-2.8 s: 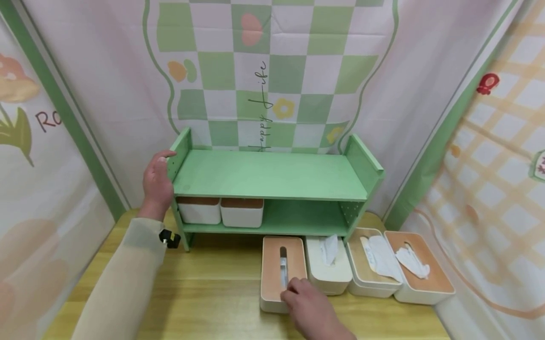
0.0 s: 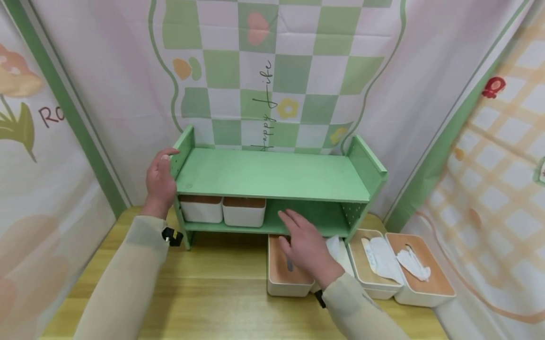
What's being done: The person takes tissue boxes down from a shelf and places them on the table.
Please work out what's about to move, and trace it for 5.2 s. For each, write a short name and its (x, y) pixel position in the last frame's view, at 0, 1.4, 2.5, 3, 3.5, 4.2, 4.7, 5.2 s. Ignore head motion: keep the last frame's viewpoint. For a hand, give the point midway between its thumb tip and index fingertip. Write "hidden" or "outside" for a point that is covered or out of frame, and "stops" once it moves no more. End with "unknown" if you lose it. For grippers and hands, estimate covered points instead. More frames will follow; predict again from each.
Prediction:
wood-lidded tissue box with upright white tissue: (244, 211) (247, 214) (266, 214) (278, 214) (287, 215) (294, 218) stops
right hand: (291, 224) (262, 219) (280, 221) (294, 221) (302, 219) (327, 212) (330, 218) (325, 217)

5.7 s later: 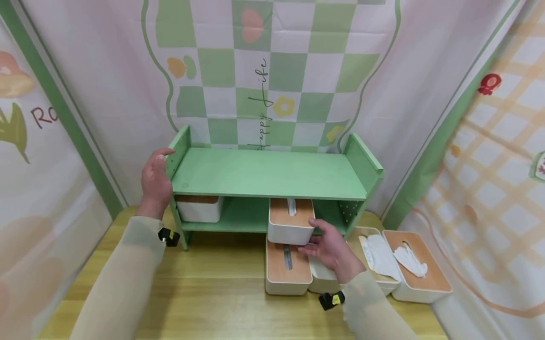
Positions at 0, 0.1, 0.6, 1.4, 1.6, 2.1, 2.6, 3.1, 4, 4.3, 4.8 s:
wood-lidded tissue box with upright white tissue: (291, 219) (291, 220) (292, 221) (292, 223) (293, 223) (288, 224) (287, 226) (284, 228) (275, 232) (271, 234) (263, 241)
right hand: (322, 219) (322, 220) (322, 219) (322, 218) (323, 218) (318, 219) (317, 221) (314, 225) (305, 232) (301, 235) (294, 241)

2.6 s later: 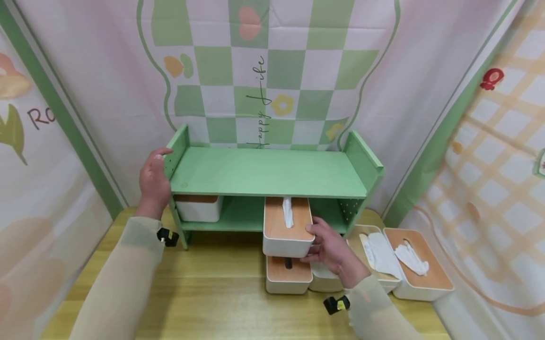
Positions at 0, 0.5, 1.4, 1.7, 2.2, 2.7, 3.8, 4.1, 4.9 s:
wood-lidded tissue box with upright white tissue: (287, 225) (284, 227) (274, 232) (271, 234) (262, 240) (250, 251) (229, 272) stops
right hand: (317, 220) (314, 224) (305, 232) (301, 234) (293, 240) (283, 250) (262, 271) (259, 274) (260, 277)

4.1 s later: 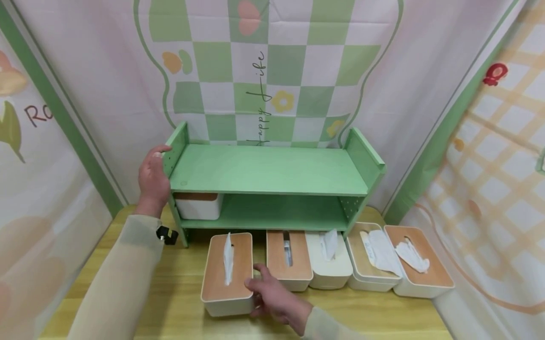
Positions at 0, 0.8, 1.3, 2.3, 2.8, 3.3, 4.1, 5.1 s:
wood-lidded tissue box with upright white tissue: (228, 273) (228, 273) (231, 271) (235, 264) (241, 261) stops
right hand: (260, 272) (260, 275) (256, 286) (249, 291) (257, 284) (258, 281) (281, 247) (398, 153)

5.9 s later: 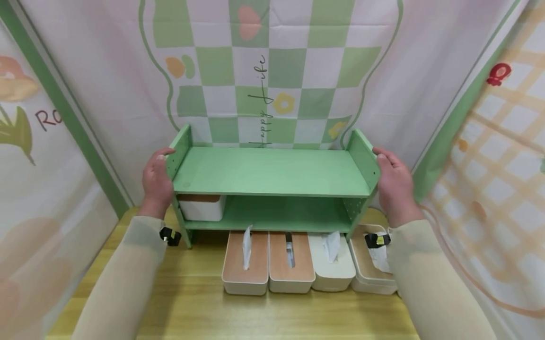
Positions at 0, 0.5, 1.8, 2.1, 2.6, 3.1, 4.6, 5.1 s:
wood-lidded tissue box with yellow pack inside: (202, 207) (202, 207) (202, 207) (202, 207) (205, 207) (207, 209) (209, 215) (206, 219)
left hand: (178, 151) (179, 151) (218, 223) (217, 215) (223, 214) (227, 217) (198, 214) (195, 219)

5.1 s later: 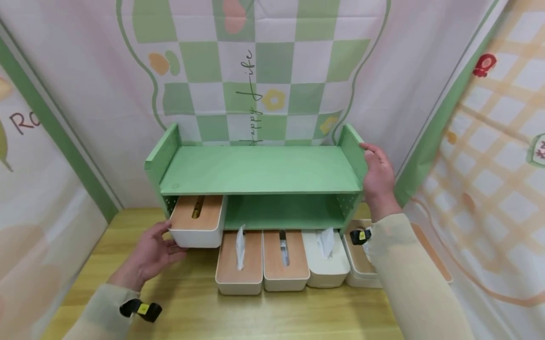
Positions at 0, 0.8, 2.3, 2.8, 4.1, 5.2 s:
wood-lidded tissue box with yellow pack inside: (198, 220) (196, 225) (183, 253) (183, 265) (190, 275) (195, 269)
left hand: (186, 221) (185, 226) (173, 260) (172, 272) (180, 285) (208, 293)

